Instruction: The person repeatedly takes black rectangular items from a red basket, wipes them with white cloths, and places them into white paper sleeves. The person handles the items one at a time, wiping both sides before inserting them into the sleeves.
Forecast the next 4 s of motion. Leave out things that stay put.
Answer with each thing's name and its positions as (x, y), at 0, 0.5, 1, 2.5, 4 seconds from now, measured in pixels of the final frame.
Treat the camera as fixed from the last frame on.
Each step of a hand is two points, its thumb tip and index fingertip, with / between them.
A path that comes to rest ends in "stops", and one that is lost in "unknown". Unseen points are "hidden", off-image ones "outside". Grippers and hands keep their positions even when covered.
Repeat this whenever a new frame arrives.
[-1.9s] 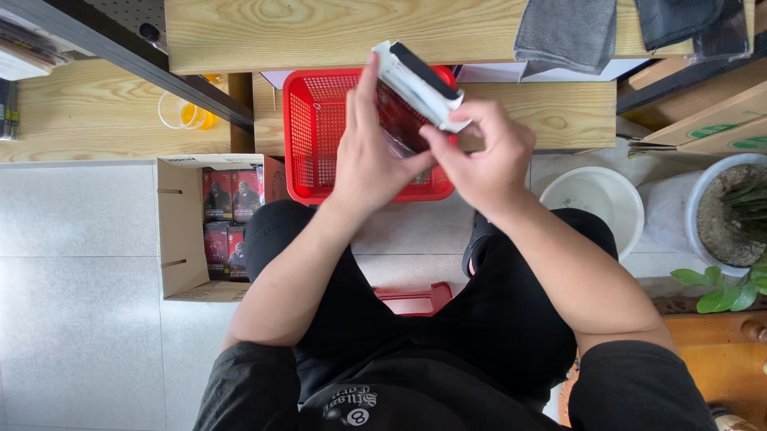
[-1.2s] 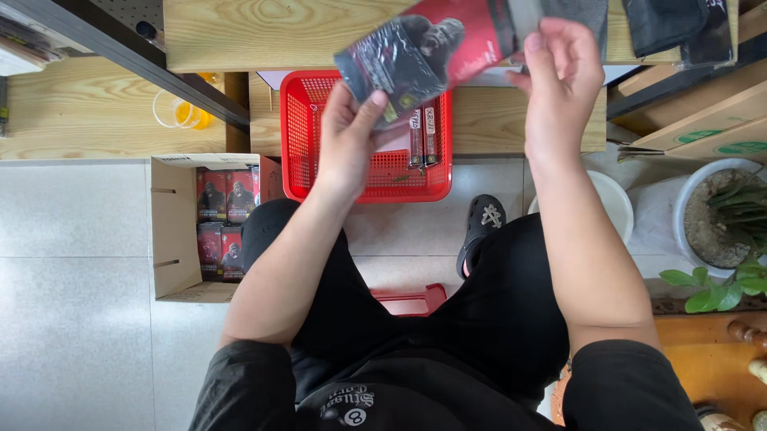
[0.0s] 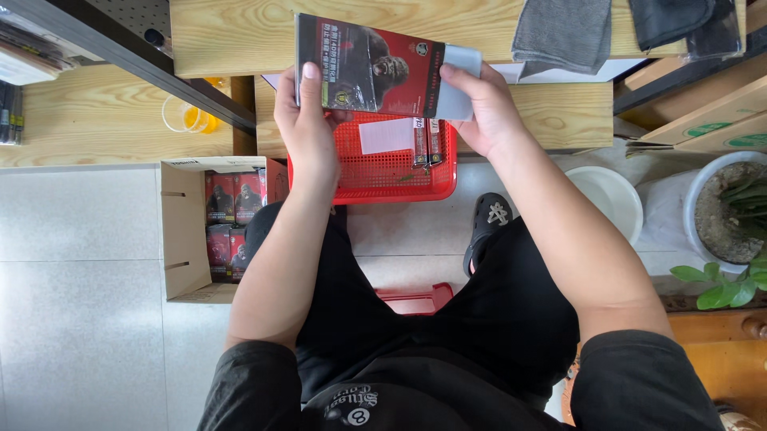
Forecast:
stack of red gorilla-print packages: (372, 68) (295, 38) (330, 35) (341, 26) (341, 26)
stack of white sleeves: (459, 84) (474, 45) (511, 27) (491, 50) (491, 66)
translucent plastic sheet: hidden (392, 33) (429, 22) (401, 68) (479, 0)
left hand: (306, 69)/(322, 75) (224, 56)/(251, 56) (306, 73)/(306, 82) (366, 57)/(382, 58) (474, 120)/(467, 20)
right hand: (442, 71)/(441, 59) (508, 42)/(509, 26) (543, 24)/(545, 18) (531, 26)/(527, 21) (498, 45)/(495, 42)

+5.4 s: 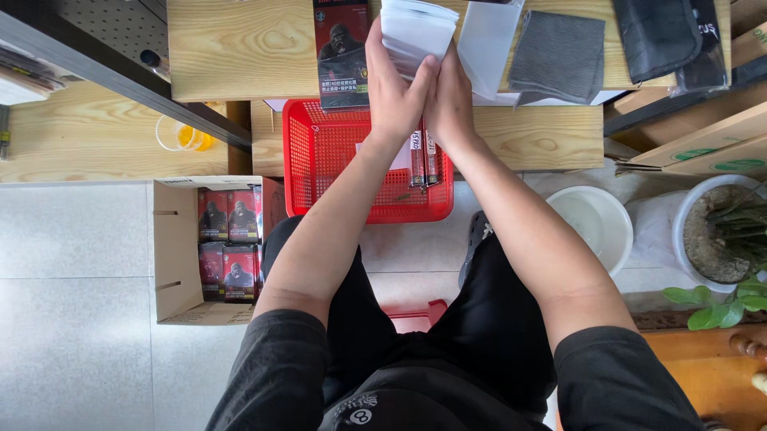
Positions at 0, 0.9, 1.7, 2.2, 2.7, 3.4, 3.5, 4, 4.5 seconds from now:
stack of red gorilla-print packages: (342, 54) (342, 54) (323, 38) (322, 34) (325, 63) stops
stack of white sleeves: (417, 34) (416, 62) (422, 56) (423, 57) (414, 75) (425, 68) stops
single white paper sleeve: hidden hidden hidden hidden (416, 72) (395, 165) (400, 166) (390, 154) (442, 222)
black glass screen protector: hidden hidden hidden hidden hidden (394, 96) (400, 96) (382, 68) (462, 139)
left hand: (431, 58)/(382, 18) (405, 77)/(379, 40) (379, 92)/(358, 56) (346, 94)/(350, 55) (380, 82)/(341, 36) (354, 115)/(439, 111) (361, 121)/(447, 122) (373, 130)/(439, 123) (437, 196)/(471, 174)
right hand: (431, 55)/(431, 29) (429, 83)/(420, 76) (430, 77)/(452, 46) (426, 88)/(454, 59) (427, 105)/(430, 107) (382, 221)/(394, 231) (382, 217)/(394, 225) (402, 206)/(396, 194) (504, 155)/(438, 96)

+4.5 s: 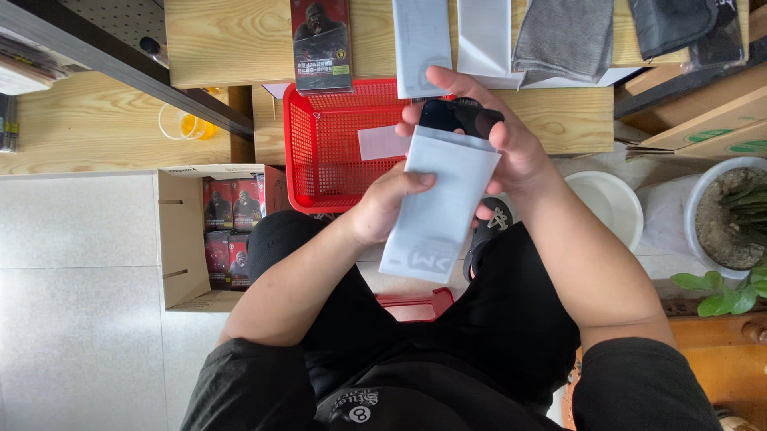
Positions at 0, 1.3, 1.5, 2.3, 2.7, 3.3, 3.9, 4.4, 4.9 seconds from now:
single white paper sleeve: (439, 206) (439, 228) (429, 240) (405, 243) (373, 228) (358, 225) (377, 250) (324, 77) (378, 246)
black glass screen protector: (458, 120) (477, 120) (453, 143) (412, 161) (379, 137) (364, 131) (417, 175) (372, 135) (407, 170)
left hand: (432, 179)/(469, 156) (426, 148)/(499, 164) (410, 137)/(486, 150) (368, 115)/(444, 115) (332, 96)/(402, 93) (307, 86)/(393, 89) (381, 121)/(452, 124) (319, 88)/(399, 87) (371, 114)/(435, 114)
right hand: (499, 133)/(433, 75) (559, 32)/(491, 32) (517, 58)/(456, 59) (456, 142)/(429, 78) (403, 213)/(367, 152) (395, 256)/(349, 213) (472, 142)/(435, 77) (391, 270)/(344, 229) (426, 199)/(386, 140)

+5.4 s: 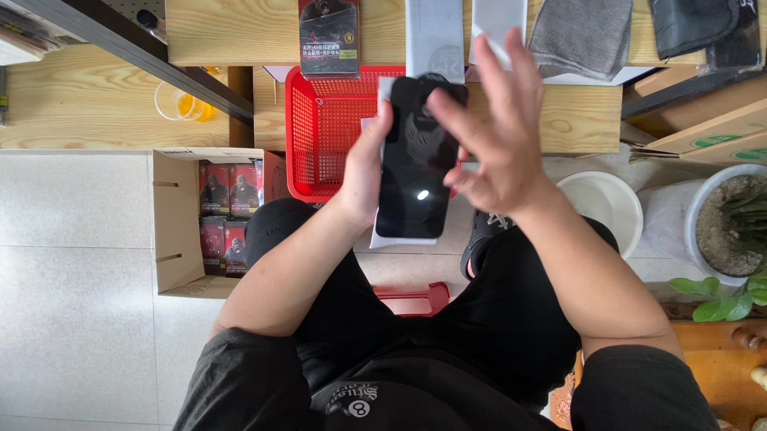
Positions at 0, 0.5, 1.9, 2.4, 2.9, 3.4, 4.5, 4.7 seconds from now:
single white paper sleeve: (395, 242) (384, 233) (395, 236) (394, 231) (388, 203) (363, 163) (375, 171) (374, 173)
black glass screen protector: (419, 157) (399, 144) (419, 150) (408, 145) (366, 116) (316, 90) (330, 95) (333, 97)
left hand: (385, 102)/(450, 127) (352, 90)/(434, 93) (372, 98)/(454, 104) (358, 91)/(429, 90) (307, 67)/(388, 48) (245, 57)/(267, 17) (249, 61)/(284, 18) (254, 63)/(285, 22)
right hand: (452, 183)/(438, 100) (407, 229)/(364, 174) (469, 147)/(458, 57) (464, 150)/(444, 70) (436, 181)/(407, 115) (427, 214)/(387, 154) (435, 203)/(408, 135) (429, 213)/(402, 148)

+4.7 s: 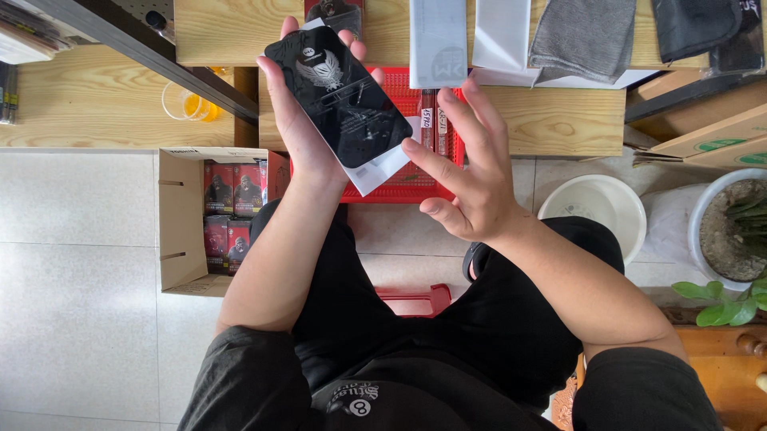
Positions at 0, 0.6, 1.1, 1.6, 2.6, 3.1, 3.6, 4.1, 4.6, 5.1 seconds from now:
single white paper sleeve: (378, 171) (360, 149) (413, 142) (419, 128) (408, 137) (413, 141) (411, 141) (413, 144) (421, 154) (431, 160)
black glass screen protector: (338, 96) (377, 109) (436, 161) (439, 138) (500, 127) (501, 125) (497, 123) (503, 129) (546, 115) (555, 108)
left hand: (262, 62)/(293, 22) (329, 62)/(351, 29) (439, 150)/(443, 73) (473, 169)/(433, 65) (397, 90)/(405, 115) (411, 102)/(414, 97) (410, 104)/(412, 103) (417, 104)/(408, 122) (432, 124)/(429, 124) (441, 128)/(442, 125)
right hand: (431, 210)/(406, 146) (419, 240)/(379, 190) (462, 178)/(428, 123) (454, 135)/(452, 65) (571, 86)/(478, 57) (572, 75)/(489, 46) (567, 70)/(484, 45) (560, 101)/(493, 45) (638, 94)/(556, 28) (660, 81)/(580, 17)

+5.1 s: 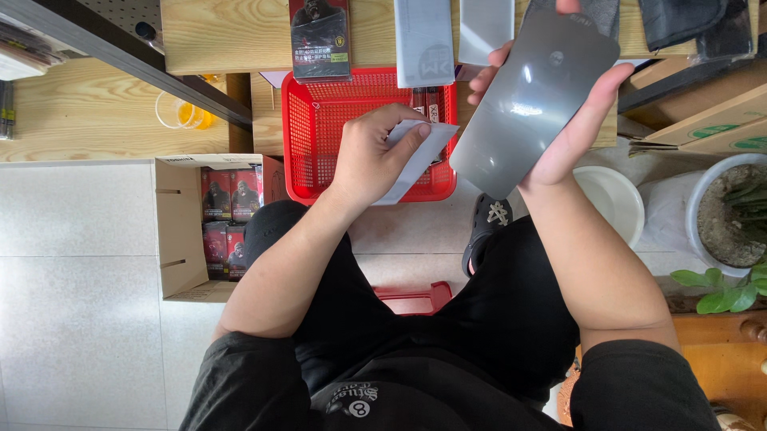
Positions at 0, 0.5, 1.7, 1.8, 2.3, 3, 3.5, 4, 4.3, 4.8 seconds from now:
single white paper sleeve: (416, 158) (411, 131) (411, 138) (410, 138) (414, 146) (415, 166) (415, 164) (424, 166) (399, 134) (384, 117)
black glass screen protector: (533, 102) (539, 81) (510, 81) (507, 81) (474, 98) (426, 100) (419, 104) hidden hidden hidden
left hand: (425, 126)/(426, 124) (423, 124)/(424, 123) (421, 127)/(426, 118) (421, 127)/(426, 119) (432, 137)/(436, 120) (417, 109)/(425, 112) (412, 108)/(423, 106) (435, 130)/(433, 121) (392, 95)/(394, 90) (346, 75)/(354, 105)
right hand: (633, 71)/(554, 10) (645, 54)/(599, 7) (590, 40)/(569, 14) (583, 40)/(567, 13) (519, 54)/(545, 24) (433, 131)/(428, 93) (430, 128)/(427, 100) (438, 119)/(433, 101) (405, 180)/(395, 168) (390, 189)/(392, 202)

